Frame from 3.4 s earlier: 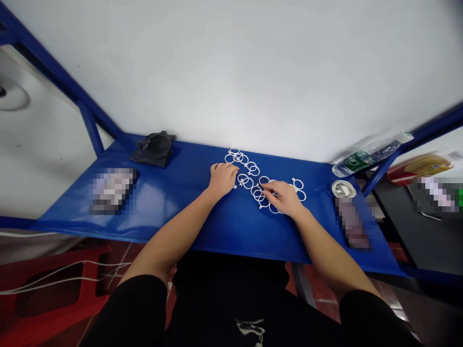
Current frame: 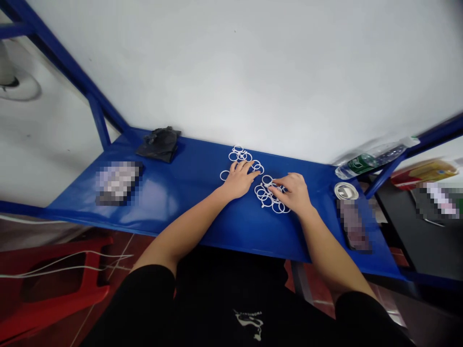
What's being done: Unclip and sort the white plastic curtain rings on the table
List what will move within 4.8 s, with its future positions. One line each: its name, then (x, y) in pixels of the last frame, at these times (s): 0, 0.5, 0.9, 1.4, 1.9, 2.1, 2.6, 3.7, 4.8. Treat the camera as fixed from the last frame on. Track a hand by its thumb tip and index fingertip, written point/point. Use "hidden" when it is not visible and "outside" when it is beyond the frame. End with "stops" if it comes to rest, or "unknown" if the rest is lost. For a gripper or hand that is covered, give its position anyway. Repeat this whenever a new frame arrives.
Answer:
white plastic curtain ring: (259, 170) (258, 174) (273, 179) (265, 185) (266, 187) (269, 184) hidden hidden hidden
white plastic curtain ring: (225, 175) (225, 175) (225, 175) (225, 175) (225, 175) (225, 175) hidden (263, 187) hidden
left hand: (251, 179)/(259, 173) (255, 175)/(256, 175) (267, 187)/(271, 183) (267, 186)/(266, 186) (266, 189)/(265, 190) (265, 185)/(267, 186) (233, 175)/(237, 174) (264, 188)/(264, 189) (236, 170)/(234, 168)
right hand: (270, 186)/(272, 184) (268, 186)/(267, 183) (269, 185)/(268, 184) (269, 187)/(264, 184) (269, 188)/(267, 190) (268, 187)/(268, 180) (273, 184)/(274, 182) (267, 189)/(263, 188) (275, 184)/(272, 184)

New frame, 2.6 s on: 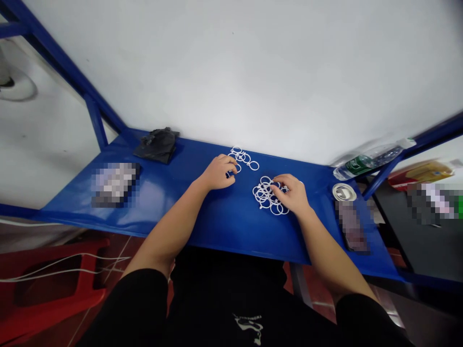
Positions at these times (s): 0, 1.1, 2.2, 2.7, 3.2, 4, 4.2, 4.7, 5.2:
white plastic curtain ring: (236, 168) (236, 168) (238, 167) (262, 176) (263, 185) hidden hidden hidden hidden
left hand: (232, 176)/(236, 175) (263, 190)/(263, 190) (235, 171)/(233, 169) (254, 177)/(254, 177) (262, 188)/(260, 190) (253, 176)/(257, 168) (251, 176)/(254, 168) (237, 170)/(240, 164) (240, 169)/(242, 169)
right hand: (272, 185)/(273, 183) (266, 191)/(262, 189) (274, 185)/(271, 186) (271, 186)/(270, 179) (259, 192)/(260, 186) (268, 188)/(264, 183) stops

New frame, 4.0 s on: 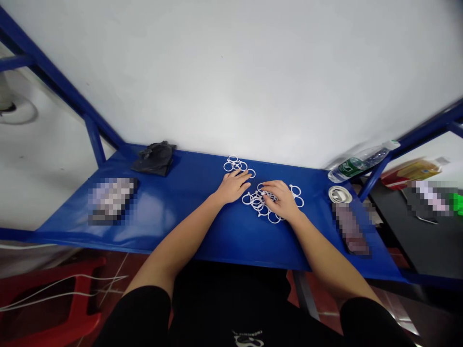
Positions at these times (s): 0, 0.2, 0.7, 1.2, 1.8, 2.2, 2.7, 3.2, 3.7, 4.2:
white plastic curtain ring: (250, 173) (247, 176) (243, 179) (244, 178) (257, 191) (260, 195) (268, 182) hidden hidden hidden
white plastic curtain ring: (228, 167) (228, 167) (228, 167) (228, 167) (228, 167) (228, 167) (228, 167) (234, 176) (251, 181) (260, 194)
left hand: (249, 184)/(253, 175) (247, 185)/(250, 176) (234, 179)/(236, 173) (236, 177)/(238, 178) (257, 192)/(258, 191) (259, 196)/(260, 198) (244, 180)/(246, 174) (235, 180)/(234, 182) (253, 188)/(251, 189) (260, 199)/(256, 196)
right hand: (264, 195)/(261, 191) (266, 193)/(263, 190) (268, 193)/(265, 191) (267, 193)/(264, 191) (261, 197)/(258, 192) (261, 197)/(258, 194) (265, 195)/(262, 190) (264, 193)/(264, 194) (264, 192)/(263, 181) (263, 196)/(259, 190)

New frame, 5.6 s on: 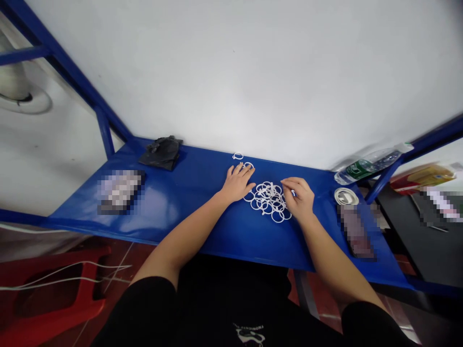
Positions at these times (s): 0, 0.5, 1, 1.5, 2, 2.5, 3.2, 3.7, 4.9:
white plastic curtain ring: (249, 167) (249, 172) (249, 177) (230, 160) (230, 171) (230, 171) (267, 189) stops
left hand: (253, 183)/(255, 170) (244, 177)/(244, 171) (248, 181)/(247, 180) (233, 164)/(232, 167) (231, 173)/(229, 169) (224, 169)/(230, 167) (262, 189)/(263, 191) (259, 189)/(264, 190) (265, 193)/(265, 192)
right hand: (285, 186)/(279, 183) (276, 189)/(271, 187) (275, 190)/(270, 188) (275, 190)/(271, 188) (275, 190)/(271, 189) (275, 190)/(271, 189) (269, 193)/(265, 191) (269, 195)/(267, 195) (268, 194)/(262, 190)

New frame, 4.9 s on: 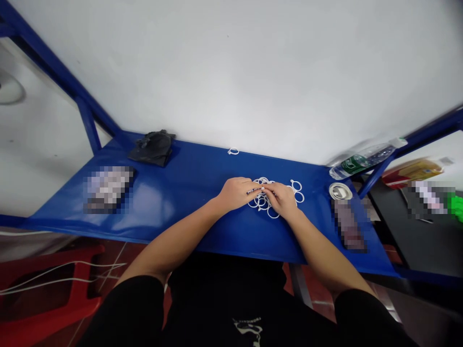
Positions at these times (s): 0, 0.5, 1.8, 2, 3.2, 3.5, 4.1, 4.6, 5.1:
white plastic curtain ring: (234, 151) (234, 151) (234, 151) (234, 151) (232, 154) (236, 155) (236, 157) (241, 156) (256, 170)
left hand: (261, 189)/(261, 188) (260, 188)/(260, 190) (263, 192)/(266, 192) (263, 192)/(265, 192) (230, 158)/(230, 158) (233, 160)/(234, 161) (233, 162)/(237, 161) (237, 159)/(238, 159) (253, 174)/(253, 170)
right hand: (264, 190)/(259, 186) (264, 190)/(259, 187) (265, 192)/(260, 191) (264, 191)/(259, 191) (281, 175)/(275, 170) (288, 171)/(278, 164) (265, 176)/(262, 167) (253, 167)/(255, 160) (254, 175)/(253, 175)

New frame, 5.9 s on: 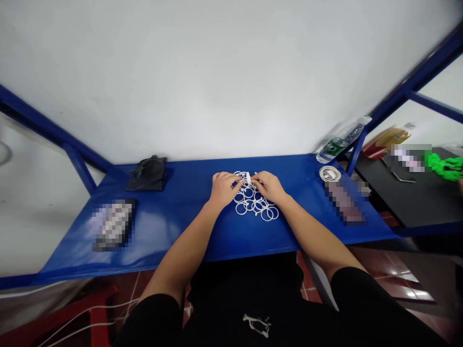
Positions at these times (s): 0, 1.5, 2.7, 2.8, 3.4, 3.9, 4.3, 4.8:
right hand: (251, 181)/(249, 182) (254, 179)/(251, 176) (251, 182)/(250, 184) (251, 182)/(250, 184) (250, 183)/(249, 185) (251, 183)/(250, 185) (250, 183)/(250, 185) (267, 167)/(268, 169)

